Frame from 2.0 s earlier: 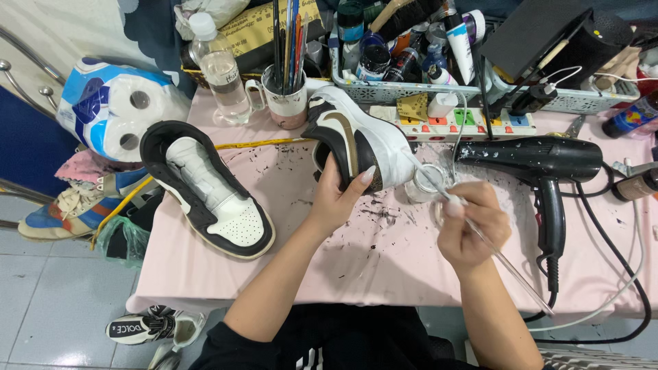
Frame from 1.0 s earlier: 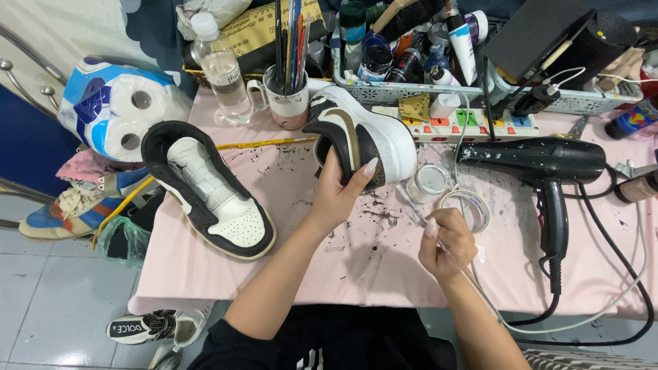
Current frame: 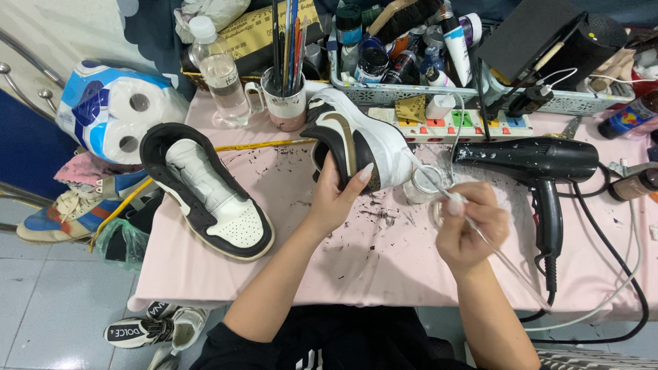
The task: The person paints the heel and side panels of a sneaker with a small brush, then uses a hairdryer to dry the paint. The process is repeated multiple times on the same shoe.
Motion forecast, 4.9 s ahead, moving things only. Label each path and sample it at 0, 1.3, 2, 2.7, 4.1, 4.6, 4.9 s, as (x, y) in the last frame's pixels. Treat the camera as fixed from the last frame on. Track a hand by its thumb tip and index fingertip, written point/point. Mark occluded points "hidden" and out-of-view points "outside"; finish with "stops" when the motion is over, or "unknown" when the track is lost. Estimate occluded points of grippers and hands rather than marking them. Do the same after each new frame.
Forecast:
black and white sneaker with brown swoosh: (356, 140) (353, 141) (348, 163) (342, 169) (343, 180) (340, 169) (338, 169)
thin clear-handled paintbrush: (476, 228) (468, 256) (413, 250) stops
black hairdryer: (537, 171) (537, 171) (533, 169) (584, 153) (494, 187) (481, 149) (497, 227)
left hand: (365, 172)/(356, 140) (361, 171)/(350, 138) (355, 219)/(344, 179) (342, 226)/(304, 191) (331, 226)/(327, 204) (327, 222)/(323, 198) (325, 222)/(314, 196)
right hand: (451, 201)/(470, 209) (448, 225)/(459, 232) (531, 212)/(556, 207) (576, 204)/(596, 203) (510, 224)/(530, 209) (508, 198)/(531, 183) (534, 244)/(545, 236)

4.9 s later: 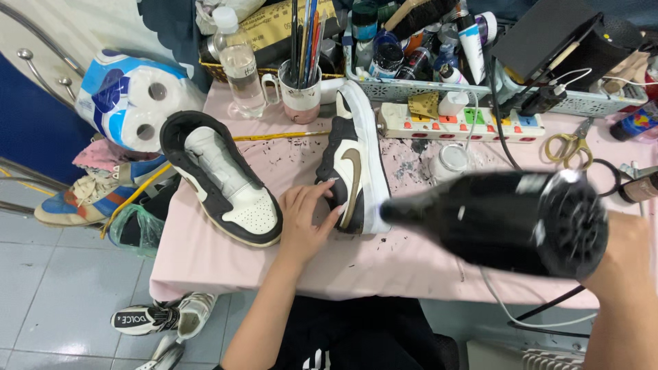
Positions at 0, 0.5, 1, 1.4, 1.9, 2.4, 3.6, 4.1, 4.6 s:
black hairdryer: (509, 221) (507, 285) (511, 299) (494, 312) (471, 320) (511, 259) (508, 295) (509, 268) (504, 189)
right hand: (546, 239)/(557, 231) (538, 258)/(538, 235) (535, 274)/(535, 248) (525, 263)/(529, 258) (519, 274)/(512, 276) (554, 232)/(555, 220) (536, 268)/(542, 256) (544, 245)/(546, 232) (553, 190)/(558, 194)

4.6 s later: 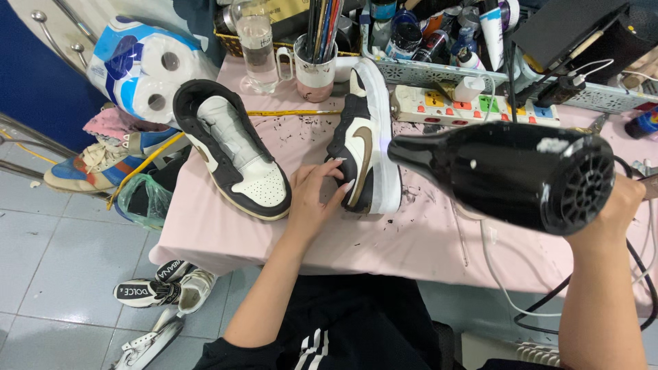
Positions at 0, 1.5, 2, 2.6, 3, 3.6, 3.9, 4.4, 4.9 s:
thin clear-handled paintbrush: (460, 231) (460, 231) (460, 231) (460, 231) (460, 231) (460, 231) (451, 203) (499, 191) (509, 119)
black hairdryer: (514, 175) (533, 123) (576, 168) (570, 154) (547, 153) stops
left hand: (346, 188)/(337, 161) (342, 188)/(333, 161) (343, 188)/(326, 160) (346, 190)/(342, 187) (360, 202)/(353, 187) (364, 158)/(364, 140) (370, 159)/(360, 137) (356, 158)/(350, 140) (355, 164)/(355, 143)
right hand: (563, 177)/(567, 182) (529, 169)/(554, 158) (564, 205)/(586, 199) (553, 194)/(566, 194) (509, 200)/(530, 191) (442, 227)/(460, 212) (437, 235)/(454, 201) (497, 200)/(482, 187) (498, 115)/(497, 109)

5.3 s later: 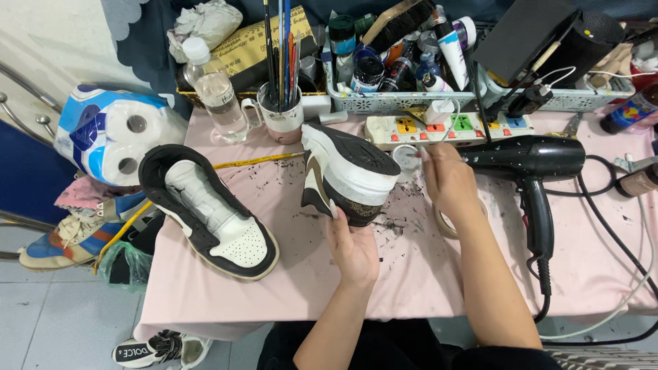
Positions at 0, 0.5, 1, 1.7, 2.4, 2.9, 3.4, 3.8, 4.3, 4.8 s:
thin clear-handled paintbrush: (444, 157) (447, 159) (505, 169) (478, 240) (457, 253) (456, 254) (468, 259) (480, 251) (477, 258) (490, 256)
left hand: (334, 211)/(334, 184) (340, 211)/(333, 184) (347, 219)/(340, 191) (363, 221)/(354, 192) (362, 221)/(352, 193) stops
right hand: (425, 154)/(425, 152) (434, 152)/(430, 154) (532, 156)/(509, 171) (467, 224)/(476, 227) (433, 227)/(450, 229) (430, 231)/(446, 234) (447, 232)/(464, 238) (456, 225)/(471, 230) (445, 229)/(460, 232) (469, 232)/(480, 236)

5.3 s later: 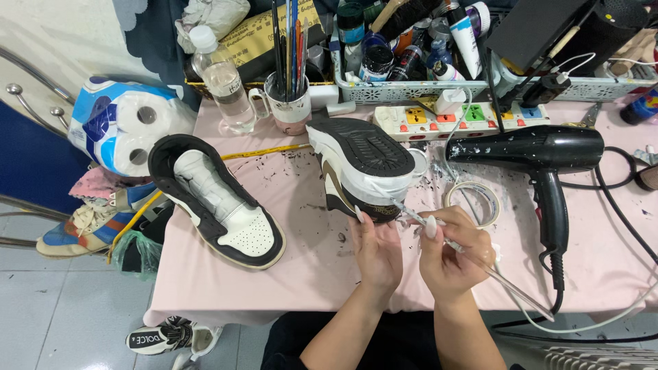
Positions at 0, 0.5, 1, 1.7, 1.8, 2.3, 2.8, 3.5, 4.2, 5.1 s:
thin clear-handled paintbrush: (467, 255) (496, 253) (465, 255) (486, 260) (471, 260) (463, 256) (477, 258) (468, 259) (478, 255) (500, 251)
right hand: (430, 221)/(448, 228) (475, 223)/(488, 231) (427, 217)/(444, 225) (466, 229)/(481, 236) (441, 228)/(459, 237) (421, 216)/(438, 222) (440, 220)/(456, 228) (435, 225)/(456, 235) (447, 219)/(461, 225) (478, 215)/(488, 228)

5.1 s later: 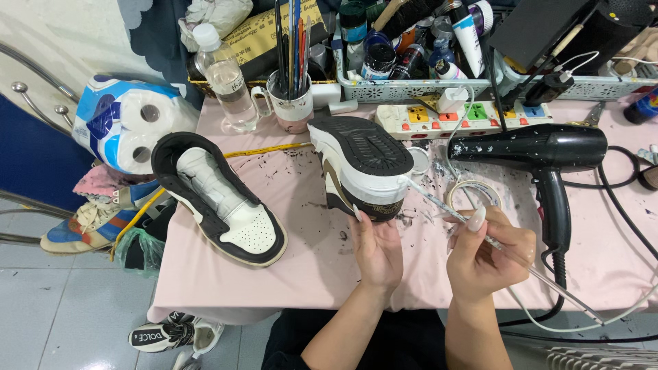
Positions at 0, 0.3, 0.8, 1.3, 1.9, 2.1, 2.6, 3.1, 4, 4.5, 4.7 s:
black and white sneaker with brown swoosh: (361, 165) (361, 166) (358, 165) (354, 166) (354, 166) (356, 166) (357, 165) (348, 168) (354, 168) (364, 167) (373, 166)
thin clear-handled paintbrush: (501, 248) (505, 247) (523, 246) (467, 242) (479, 252) (438, 258) (453, 261) (481, 239) (451, 264) (488, 272) (475, 267)
left hand: (361, 213)/(355, 186) (360, 214)/(355, 187) (353, 214)/(350, 186) (345, 212)/(347, 183) (347, 214)/(348, 187) (346, 212)/(349, 188) (348, 211)/(349, 187) (334, 214)/(337, 186) (343, 214)/(346, 190) (366, 216)/(360, 190) (382, 213)/(365, 188)
right hand: (478, 211)/(488, 225) (481, 210)/(491, 223) (510, 218)/(514, 228) (436, 229)/(462, 224) (446, 229)/(472, 231) (401, 236)/(424, 236) (420, 241)/(440, 239) (454, 219)/(474, 223) (420, 231)/(447, 236) (470, 241)/(493, 250) (453, 229)/(465, 242)

